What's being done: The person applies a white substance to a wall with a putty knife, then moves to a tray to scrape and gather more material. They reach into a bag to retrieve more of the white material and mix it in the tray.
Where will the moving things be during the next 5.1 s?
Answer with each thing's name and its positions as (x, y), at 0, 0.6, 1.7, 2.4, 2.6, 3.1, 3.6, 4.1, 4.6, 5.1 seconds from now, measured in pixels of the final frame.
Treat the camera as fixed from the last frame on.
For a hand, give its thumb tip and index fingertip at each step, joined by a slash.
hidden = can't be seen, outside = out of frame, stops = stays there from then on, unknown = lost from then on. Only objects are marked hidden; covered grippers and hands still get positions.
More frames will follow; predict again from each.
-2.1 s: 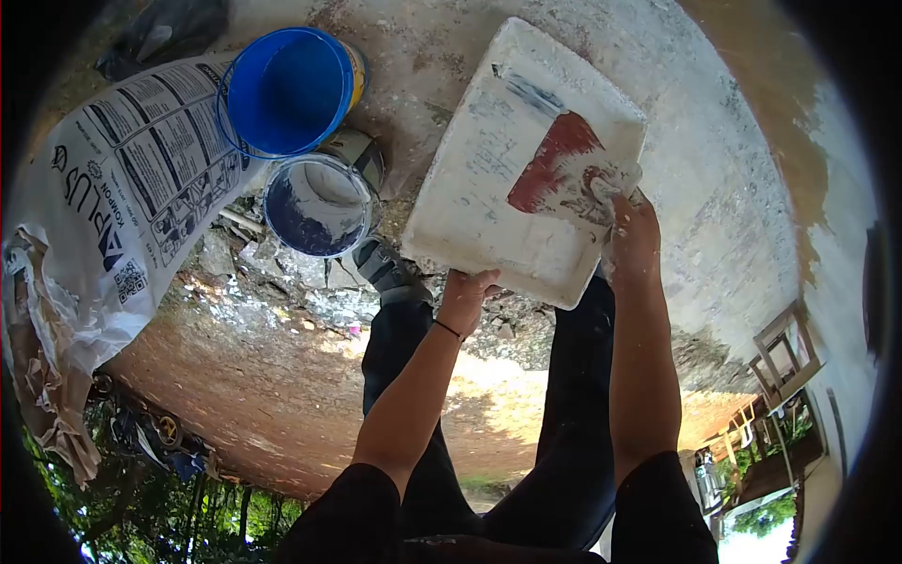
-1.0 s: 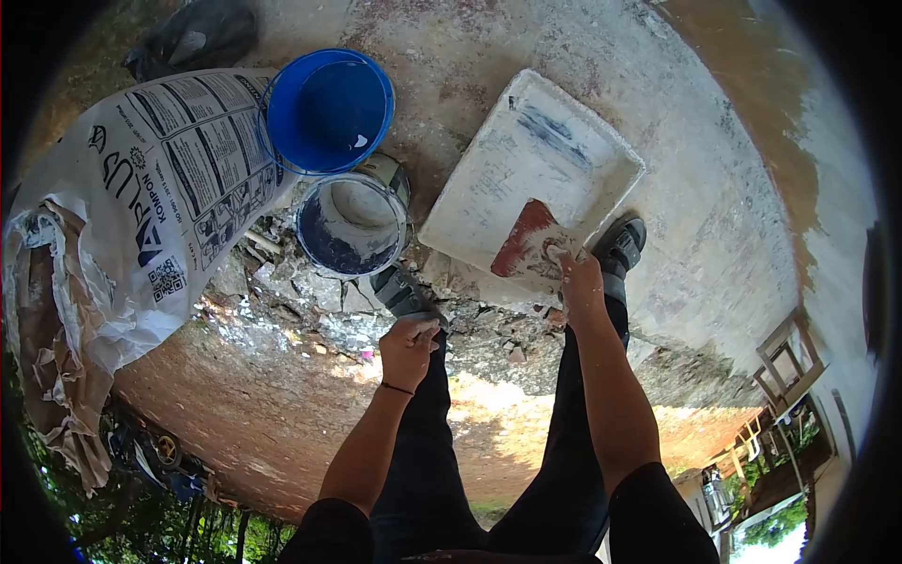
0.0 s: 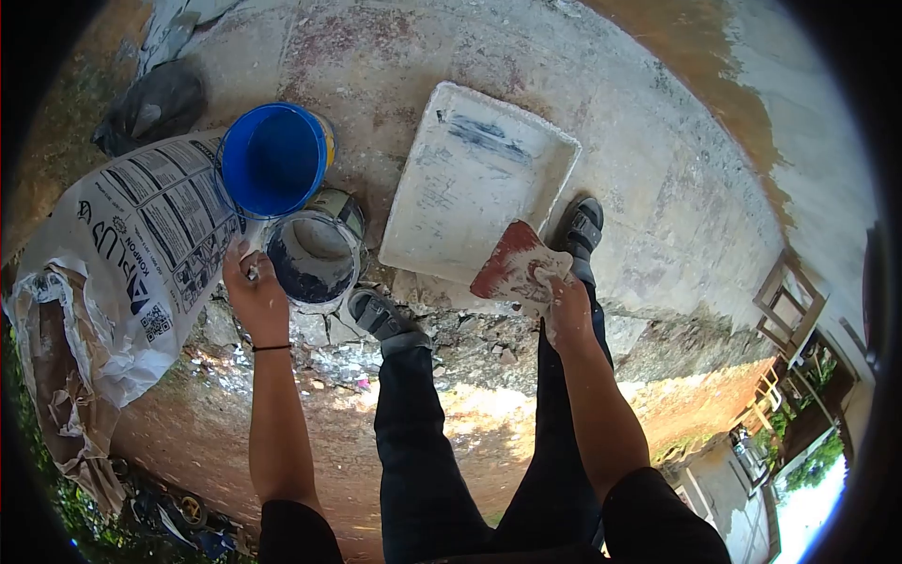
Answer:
wide red scraper: (519, 269) (531, 277) (538, 259) (555, 228) (552, 229) (553, 227) stops
blue bucket with yellow label: (276, 159) (279, 156) (384, 141) (433, 139) (440, 145) (461, 143) (467, 141) (474, 146) (478, 146) (462, 142)
left hand: (260, 256)/(239, 232) (254, 190)/(255, 196) (325, 180)/(325, 164) (367, 160)/(367, 148) (372, 157)/(370, 153) (394, 151)/(386, 155) (403, 150)/(391, 159) (412, 156)/(403, 165) (423, 157)/(414, 165) (398, 154)/(394, 158)
right hand: (543, 274)/(536, 264) (554, 288)/(544, 279) (548, 272)/(539, 260) (564, 239)/(554, 229) (559, 242)/(547, 232) (559, 238)/(548, 231) stops

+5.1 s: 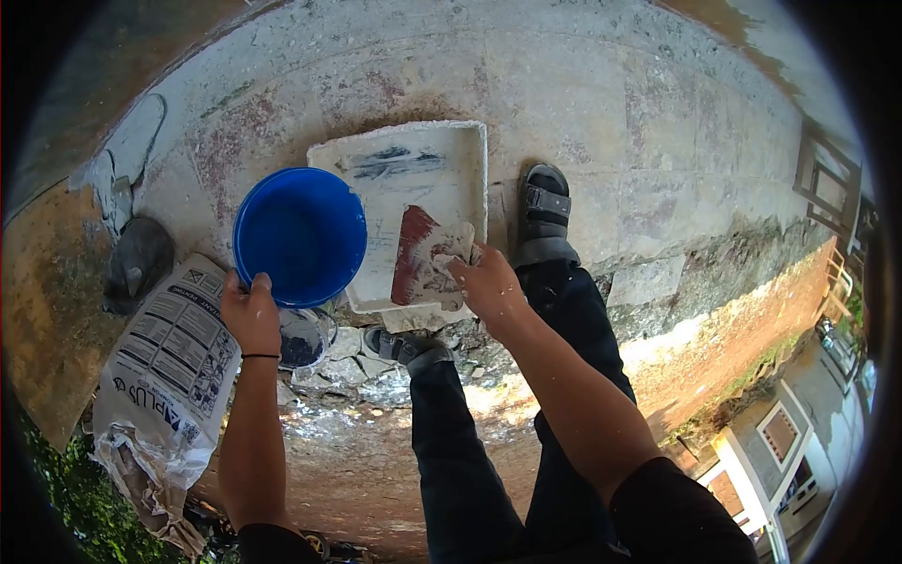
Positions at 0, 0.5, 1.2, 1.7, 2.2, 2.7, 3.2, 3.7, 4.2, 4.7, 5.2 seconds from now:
wide red scraper: (430, 259) (437, 259) (452, 261) (432, 261) (424, 249) stops
blue bucket with yellow label: (300, 237) (251, 224) (255, 222) (246, 223) stops
left hand: (263, 275)/(261, 279) (240, 275)/(236, 266) (251, 258)/(252, 257) (271, 366)/(276, 348) (353, 432)/(357, 422) (360, 440)/(368, 435) (350, 460)/(357, 451) (226, 544)/(219, 536) (252, 539)/(246, 533) (260, 533)/(253, 526) (262, 526)/(260, 520)
right hand: (444, 265)/(444, 256) (447, 263)/(445, 253) (455, 262)/(456, 253) (427, 274)/(438, 250) (433, 257)/(443, 230) (446, 228)/(457, 209) (474, 188)/(481, 172) (199, 456)/(201, 442) (141, 487)/(134, 479) (135, 463)/(132, 452) (139, 452)/(137, 444)

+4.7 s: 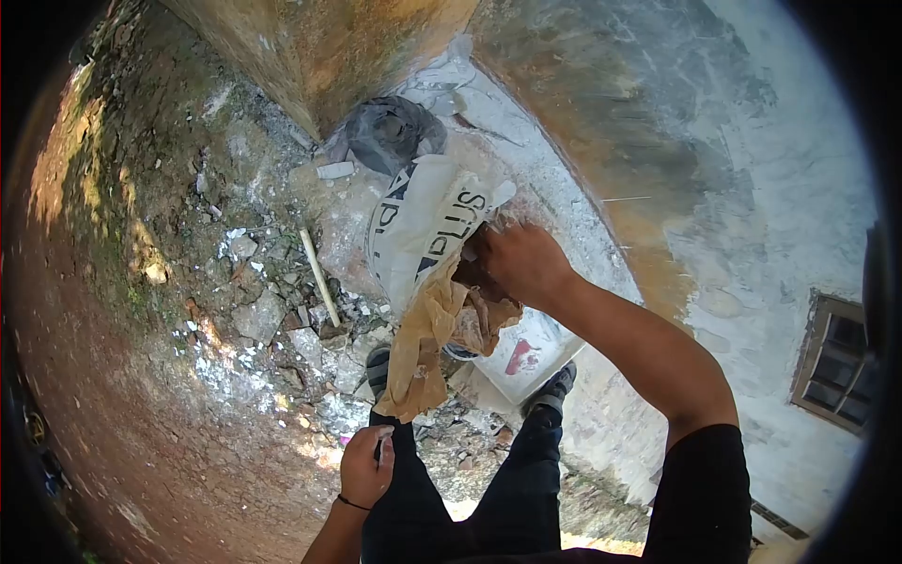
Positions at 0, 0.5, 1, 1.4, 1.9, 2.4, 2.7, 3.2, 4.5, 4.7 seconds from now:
narrow plaster-coated putty knife: hidden hidden hidden hidden (483, 274) (504, 262) (520, 269) (577, 341) (569, 349) (568, 349)
left hand: (388, 443)/(389, 430) (389, 438)/(391, 430) (389, 433)/(390, 425) (386, 432)/(388, 427) (394, 434)/(398, 427) (412, 434)/(416, 423) (429, 435)/(433, 424) (553, 402)/(556, 390) (560, 414)/(560, 409) (556, 414)/(556, 409)
right hand: (498, 267)/(496, 259) (491, 267)/(492, 261) (488, 270)/(482, 263) (474, 273)/(479, 262) (510, 283)/(502, 256) (572, 281)/(556, 256) (589, 295)/(581, 267) (598, 386)/(596, 370) (561, 372)/(558, 369) (558, 371)/(555, 369)

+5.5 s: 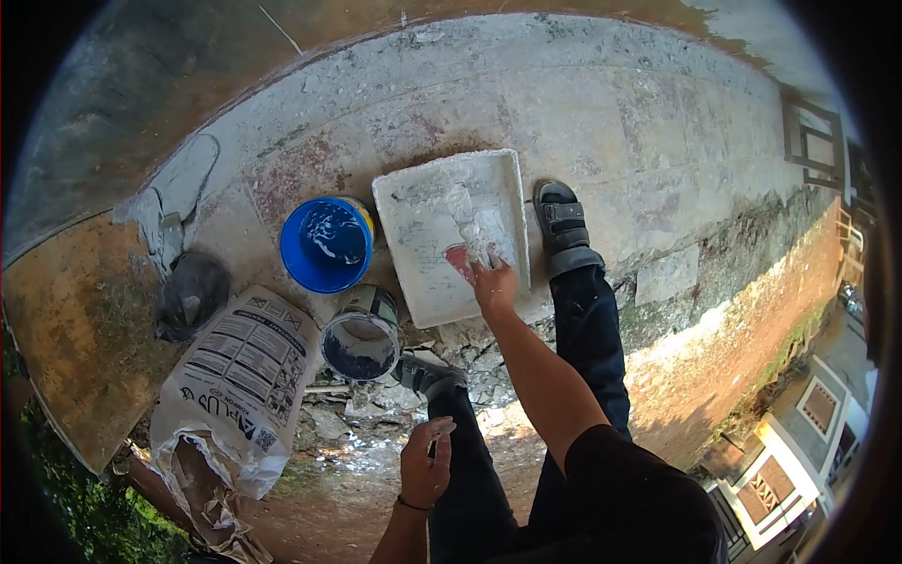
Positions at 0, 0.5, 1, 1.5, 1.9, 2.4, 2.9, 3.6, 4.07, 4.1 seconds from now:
narrow plaster-coated putty knife: (469, 226) (485, 227) (273, 435) (230, 404) (233, 411) (237, 420) (244, 408) (456, 272) (459, 230) (460, 229)
left hand: (445, 434)/(448, 420) (445, 444)/(446, 428) outside/(290, 554) outside outside outside outside/(307, 562) (414, 511)/(416, 493) (460, 428)/(461, 414) (462, 424)/(464, 410)
right hand: (474, 263)/(481, 260) (488, 258)/(489, 267) (277, 555)/(243, 516) (209, 475)/(210, 468) (213, 469)/(212, 455) (205, 489)/(194, 461) (235, 492)/(229, 452) (481, 344)/(479, 324) (476, 273)/(476, 261) (475, 271)/(475, 260)

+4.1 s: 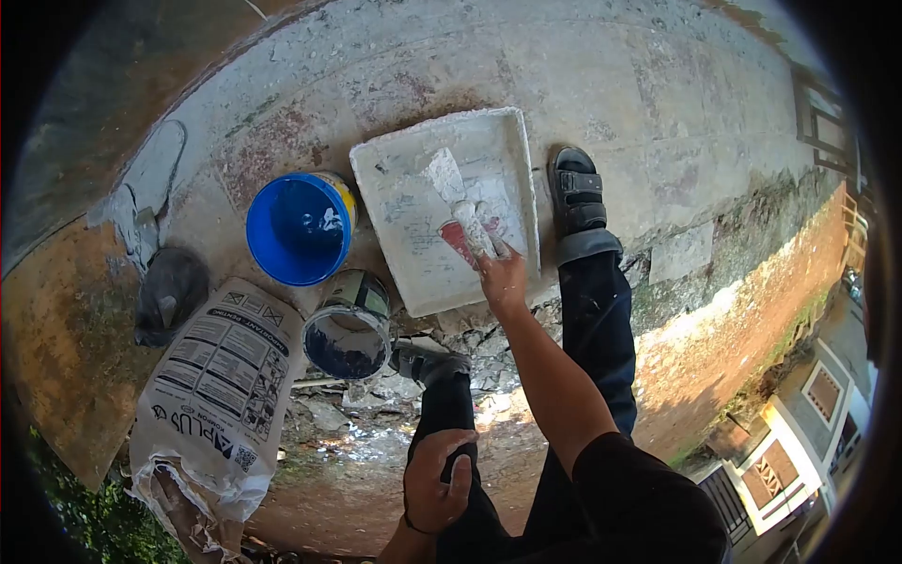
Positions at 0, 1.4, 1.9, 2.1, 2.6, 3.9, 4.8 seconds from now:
narrow plaster-coated putty knife: (458, 202) (466, 197) (495, 194) (493, 195) (501, 195) (182, 432) hidden
right hand: (476, 253)/(476, 238) (478, 235)/(482, 226) (490, 235)/(494, 230) (496, 232)/(498, 231) (506, 233)/(506, 238) (308, 340)/(305, 304) (486, 237)/(498, 208)

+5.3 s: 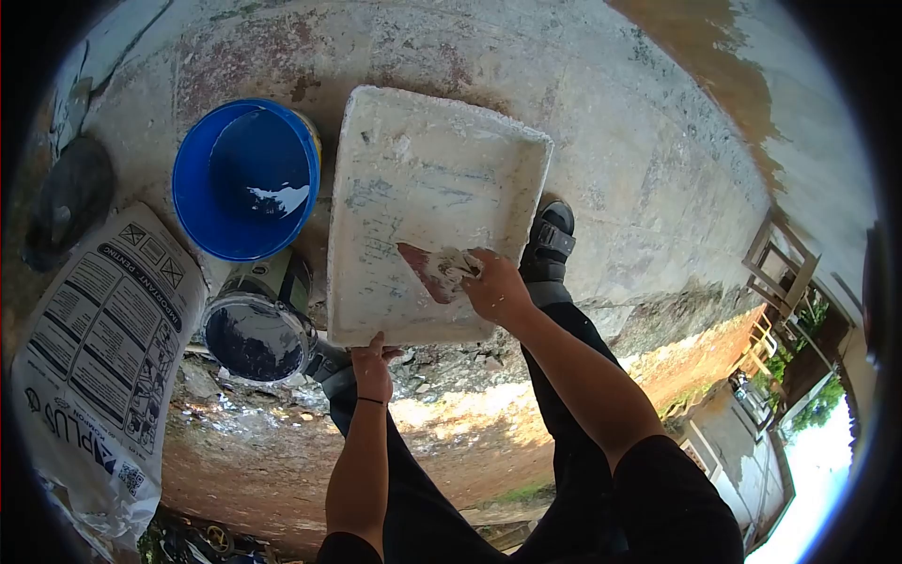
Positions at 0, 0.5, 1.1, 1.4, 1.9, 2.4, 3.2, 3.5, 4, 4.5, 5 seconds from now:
wide red scraper: (437, 269) (415, 189) (441, 164) (459, 145) (436, 186) (448, 153) (449, 160) (472, 148) (476, 148) (484, 150) (464, 169)
left hand: (379, 333)/(373, 323) (379, 333)/(375, 324) (382, 333)/(375, 322) (384, 333)/(379, 324) (386, 340)/(377, 328) (382, 320)/(379, 316) (395, 282)/(385, 260) (407, 214)/(402, 185) (413, 231)/(409, 200) (439, 241)/(432, 214) (444, 231)/(441, 199)
right hand: (465, 281)/(466, 255) (410, 226)/(405, 216) (447, 176)/(437, 167) (458, 161)/(446, 156) (440, 197)/(433, 190) (432, 176)/(428, 172) (429, 189)/(426, 179) (450, 169)/(452, 166) (455, 173)/(455, 167) (471, 174)/(468, 170) (459, 187)/(458, 183)

